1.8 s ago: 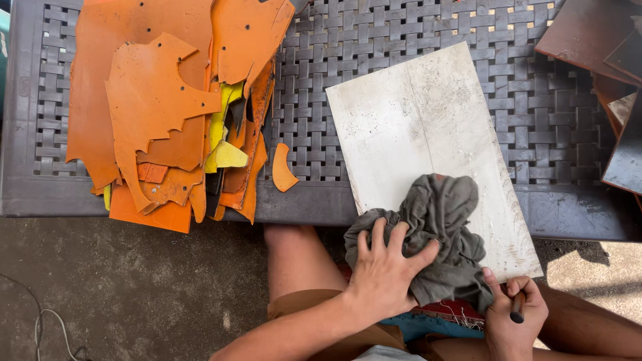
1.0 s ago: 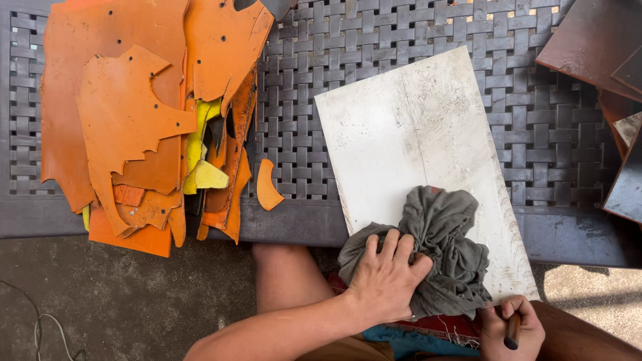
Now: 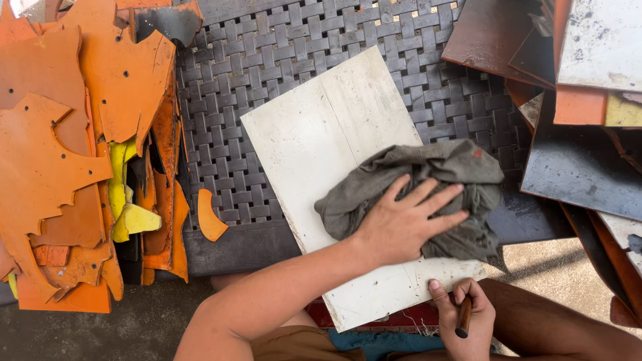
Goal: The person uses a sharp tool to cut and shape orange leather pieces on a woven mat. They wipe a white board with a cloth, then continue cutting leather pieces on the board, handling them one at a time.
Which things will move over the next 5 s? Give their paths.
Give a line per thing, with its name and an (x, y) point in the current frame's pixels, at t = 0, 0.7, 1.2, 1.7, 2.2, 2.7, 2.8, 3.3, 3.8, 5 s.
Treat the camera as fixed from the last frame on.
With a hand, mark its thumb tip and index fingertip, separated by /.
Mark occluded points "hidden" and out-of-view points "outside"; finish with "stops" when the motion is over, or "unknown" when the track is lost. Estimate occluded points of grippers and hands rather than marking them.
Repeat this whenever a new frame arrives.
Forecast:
dark grey cloth rag: (416, 199) (426, 260) (286, 135) (232, 87) (225, 334) (253, 66) (276, 136) (240, 48) (264, 357) hidden
white rectangular board: (359, 189) (360, 191) (373, 192) (371, 196) (375, 190) (379, 201) (373, 193) (369, 186) (359, 183) (384, 225)
wooden-handled awl: (464, 315) (464, 315) (473, 308) (473, 308) (483, 304) (472, 300) (470, 297) (461, 303) (459, 302) outside
left hand: (421, 236)/(465, 212) (423, 286)/(436, 270) unknown
right hand: (436, 280)/(454, 298) (443, 287)/(451, 291) (439, 276)/(462, 294) (441, 280)/(461, 297) (448, 281)/(468, 292) (440, 279)/(458, 290) (438, 278)/(457, 290) (431, 272)/(452, 292) (431, 276)/(450, 293) outside

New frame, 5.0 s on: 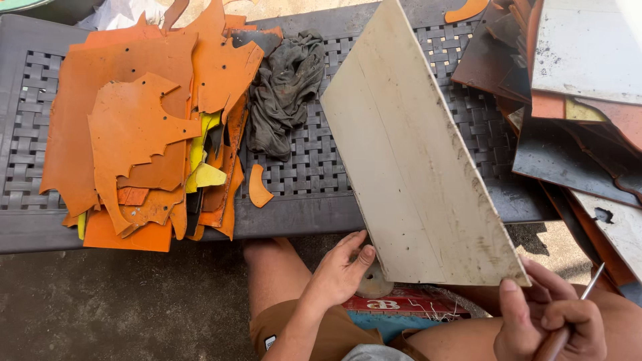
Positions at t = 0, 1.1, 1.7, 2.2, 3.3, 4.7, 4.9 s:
white rectangular board: (416, 165) (301, 191) (314, 190) (423, 174) (388, 180) (400, 193) (400, 193)
wooden-handled awl: (568, 323) (399, 305) (390, 324) (489, 326) (436, 201) (447, 219) (419, 190)
small curved orange template piece: (258, 188) (258, 188) (258, 188) (258, 188) (258, 188) (330, 135) (342, 143)
left hand: (372, 249)/(362, 226) (274, 268)/(287, 227) (296, 273)/(313, 218) (354, 260)/(340, 259) (267, 217)/(248, 209) (330, 157)/(327, 146) (346, 174)/(330, 152)
right hand: (512, 288)/(540, 313) (361, 301)/(391, 301) (355, 310)/(384, 317) (455, 282)/(478, 308) (405, 201)/(436, 196) (433, 197)/(434, 195) (400, 176)/(401, 167)

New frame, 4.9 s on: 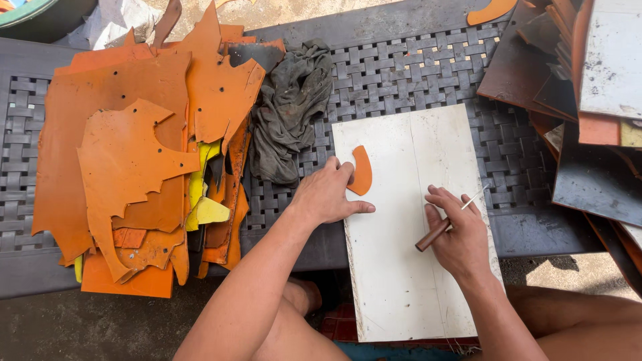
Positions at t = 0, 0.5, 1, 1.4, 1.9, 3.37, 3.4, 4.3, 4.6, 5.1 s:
wooden-handled awl: (444, 225) (385, 179) stops
small curved orange template piece: (361, 170) (361, 160) (356, 156) stops
left hand: (365, 203)/(348, 178) (355, 176)/(354, 151) (350, 170)/(350, 148) (349, 169)/(352, 148) (349, 168)/(353, 149) (352, 168)/(354, 150) (352, 168)/(354, 150) (344, 163)/(355, 151) stops
right hand: (424, 209)/(425, 197) (362, 187)/(365, 165) (357, 186)/(362, 164) (358, 185)/(362, 162) (358, 185)/(364, 164) (358, 187)/(365, 168) stops

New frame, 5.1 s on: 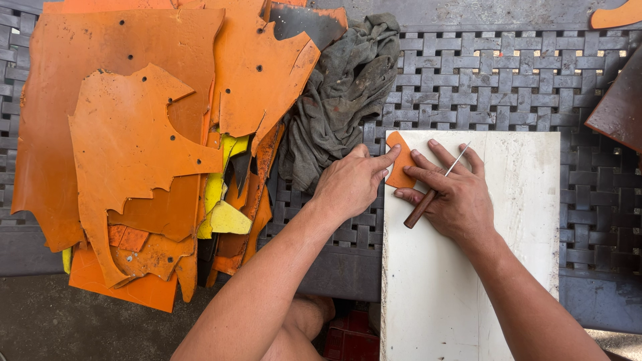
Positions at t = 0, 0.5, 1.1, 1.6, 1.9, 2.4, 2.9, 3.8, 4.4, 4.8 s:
wooden-handled awl: (431, 194) (430, 193) (432, 192) (431, 194) (445, 182) (462, 124) (456, 135) (436, 222) (530, 219) (413, 113)
small curved orange template piece: (401, 160) (402, 159) (403, 158) (403, 159) (404, 157) (404, 163) (404, 161) (408, 181) (402, 176) (398, 173)
left hand: (385, 171)/(399, 153) (397, 181)/(399, 152) (398, 181)/(399, 152) (391, 177)/(396, 147) (395, 168)/(396, 143) (400, 163)/(394, 139) (394, 166)/(383, 164) (395, 162)/(396, 162) (394, 166)/(395, 167) (425, 194)/(418, 184)
right hand: (397, 200)/(408, 177) (397, 198)/(407, 176) (396, 199)/(408, 177) (398, 199)/(409, 177) (423, 178)/(426, 167) (431, 108)/(416, 129) (426, 121)/(415, 141) (409, 198)/(398, 203) (490, 174)/(471, 191) (380, 127)/(388, 145)

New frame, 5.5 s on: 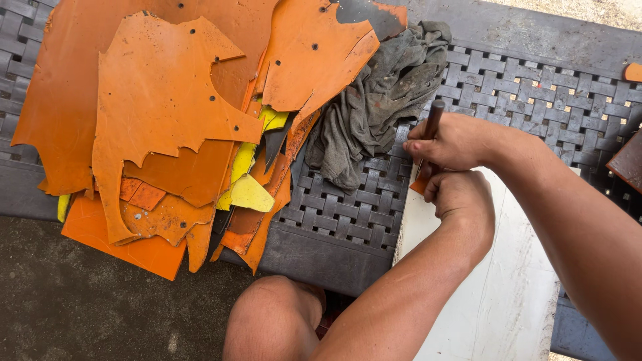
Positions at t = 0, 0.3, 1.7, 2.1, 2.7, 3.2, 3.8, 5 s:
wooden-handled awl: (430, 132) (416, 128) (546, 201) (525, 223) (423, 215) (428, 237) (468, 209) (480, 242)
small curved orange template piece: (420, 182) (417, 180) (429, 188) (424, 242) (407, 244) (406, 244) (406, 244) (459, 195)
left hand: (440, 210)/(437, 200) (441, 209)/(436, 201) (438, 247)/(431, 242) (427, 276)/(409, 255) (416, 281)/(390, 244) (414, 282)/(388, 241) (414, 281)/(388, 244) (448, 219)/(454, 194)
right hand: (405, 147)/(419, 159) (392, 132)/(409, 135) (515, 181)/(515, 174) (509, 199)/(510, 190) (414, 198)/(403, 168) (421, 218)/(400, 187) (457, 207)/(445, 176) (441, 242)/(471, 198)

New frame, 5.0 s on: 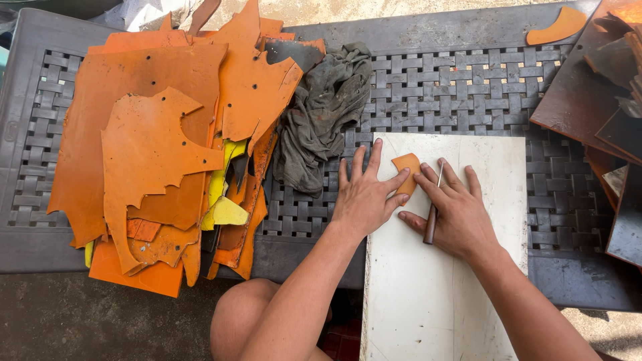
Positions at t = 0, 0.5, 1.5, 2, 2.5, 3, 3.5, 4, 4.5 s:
wooden-handled awl: (433, 209) (435, 186) (431, 185) (430, 186) (431, 185) (432, 185) (432, 187) (468, 103) (459, 112)
small curved orange template piece: (407, 173) (412, 157) (408, 155) (408, 155) (409, 154) (409, 155) (411, 149) (411, 159) (409, 158)
left hand: (405, 197)/(407, 175) (408, 176)/(409, 157) (407, 174)/(407, 154) (407, 174)/(405, 154) (405, 172)/(406, 154) (387, 173)/(405, 151) (404, 175)/(408, 154) (397, 173)/(406, 142) (398, 173)/(404, 140)
right hand: (400, 216)/(418, 174) (402, 190)/(419, 155) (405, 184)/(415, 157) (405, 185)/(415, 157) (404, 185)/(414, 157) (403, 186)/(414, 159) (407, 189)/(417, 161) (436, 97)/(429, 119) (425, 104)/(423, 128)

